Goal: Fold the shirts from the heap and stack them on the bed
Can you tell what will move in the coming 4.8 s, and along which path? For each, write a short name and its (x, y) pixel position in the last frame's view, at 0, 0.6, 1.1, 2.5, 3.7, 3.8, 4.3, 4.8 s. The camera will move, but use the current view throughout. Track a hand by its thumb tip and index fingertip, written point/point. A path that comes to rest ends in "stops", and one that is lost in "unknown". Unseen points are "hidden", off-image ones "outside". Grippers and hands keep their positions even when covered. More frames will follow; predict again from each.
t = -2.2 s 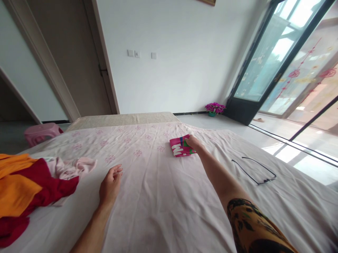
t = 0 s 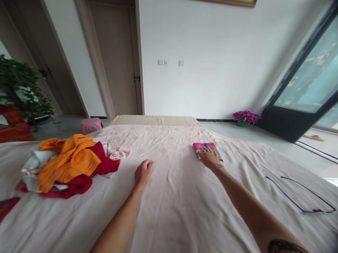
orange T-shirt: (69, 160) (69, 160) (81, 157) (152, 186) (156, 183) (157, 182) (164, 178) (163, 171)
left hand: (150, 165)/(154, 163) (100, 151)/(95, 140) (92, 145)/(92, 143) (142, 178)/(143, 178) (133, 170)/(137, 168) (139, 169)/(142, 164) (147, 178)/(147, 171) (133, 168)/(133, 170)
right hand: (200, 153)/(199, 149) (182, 174)/(181, 165) (183, 174)/(182, 166) (183, 177)/(177, 172) (200, 170)/(197, 168) (189, 175)/(186, 170) (191, 157)/(189, 155) (212, 147)/(210, 140)

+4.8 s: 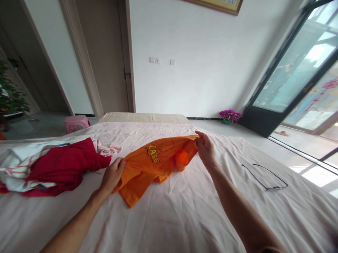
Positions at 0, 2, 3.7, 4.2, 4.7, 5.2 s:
orange T-shirt: (154, 163) (145, 154) (149, 153) stops
left hand: (125, 162)/(126, 164) (114, 152)/(118, 148) (117, 161)/(118, 157) (117, 161)/(118, 157) (116, 161)/(117, 157) (118, 167)/(116, 161)
right hand: (198, 139)/(196, 133) (179, 155)/(177, 149) (198, 142)/(202, 147) (195, 143)/(198, 144) (199, 141)/(201, 143) (191, 161)/(193, 160)

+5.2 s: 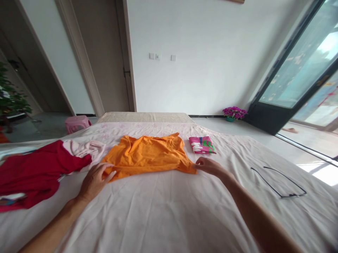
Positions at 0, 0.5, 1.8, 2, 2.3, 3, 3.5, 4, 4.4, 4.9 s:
orange T-shirt: (149, 155) (147, 155) (145, 164) (145, 164) (147, 164) (148, 178) stops
left hand: (114, 172)/(112, 166) (102, 176)/(103, 174) (99, 176)/(99, 177) (100, 176)/(100, 176) (99, 184)/(102, 176) (106, 187)/(110, 186) (128, 162)/(129, 155) (144, 156)/(144, 148) (120, 147)/(117, 143) (151, 166)/(149, 156)
right hand: (194, 165)/(197, 163) (193, 154)/(195, 154) (190, 169)/(188, 168) (190, 186)/(190, 180) (199, 162)/(198, 164) (200, 167)/(197, 166) (164, 143)/(165, 138) (162, 149)/(165, 142) (170, 146)/(173, 140) (167, 164)/(170, 155)

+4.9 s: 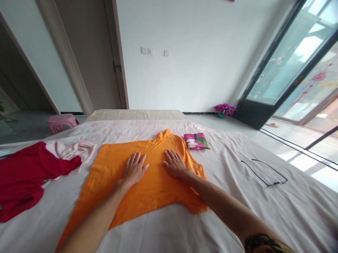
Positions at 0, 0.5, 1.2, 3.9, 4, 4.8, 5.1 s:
orange T-shirt: (145, 176) (145, 176) (145, 176) (139, 167) (139, 167) (142, 166) (143, 166)
left hand: (147, 164)/(144, 154) (110, 167)/(105, 159) (93, 196)/(98, 182) (87, 179)/(87, 170) (87, 179)/(88, 169) (113, 187)/(116, 172) (113, 187)/(115, 171)
right hand: (163, 161)/(166, 152) (186, 161)/(186, 153) (207, 173)/(206, 166) (170, 155)/(169, 151) (174, 153)/(172, 146) (173, 155)/(168, 149) (166, 156)/(165, 155)

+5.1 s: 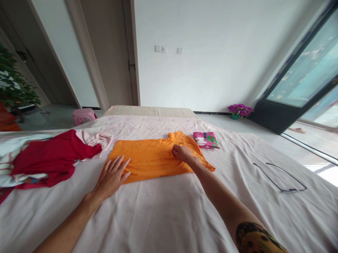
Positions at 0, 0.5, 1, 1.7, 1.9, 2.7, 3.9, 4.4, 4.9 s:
left hand: (128, 173)/(130, 160) (127, 172)/(126, 160) (139, 167)/(139, 156) (121, 167)/(120, 156) (120, 166)/(119, 156) (121, 166)/(119, 155) (174, 155)/(172, 147) (173, 150)/(174, 144) (173, 152)/(176, 152)
right hand: (175, 151)/(174, 151) (186, 148)/(186, 143) (184, 158)/(185, 149) (196, 164)/(197, 155) (195, 164)/(197, 156) (196, 163)/(198, 156) (195, 149)/(195, 150) (197, 148)/(193, 147) (199, 151)/(199, 152)

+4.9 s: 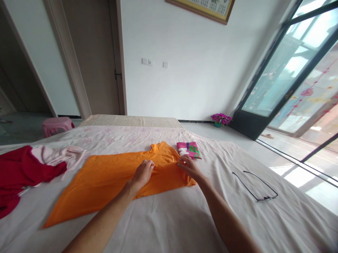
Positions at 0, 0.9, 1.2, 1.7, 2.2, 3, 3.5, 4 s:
orange T-shirt: (125, 177) (125, 177) (125, 177) (125, 179) (129, 177) (127, 182) (128, 184) (126, 188)
left hand: (152, 166)/(155, 166) (160, 178)/(163, 169) (140, 178)/(142, 166) (134, 175)/(136, 164) (135, 173)/(136, 164) (91, 165)/(96, 164) (67, 189)/(83, 185) (156, 184)/(155, 175)
right hand: (179, 163)/(179, 164) (163, 174)/(164, 163) (174, 173)/(174, 163) (167, 148)/(166, 143) (164, 149)/(164, 148) (174, 174)/(169, 171) (187, 180)/(179, 176) (184, 169)/(185, 163)

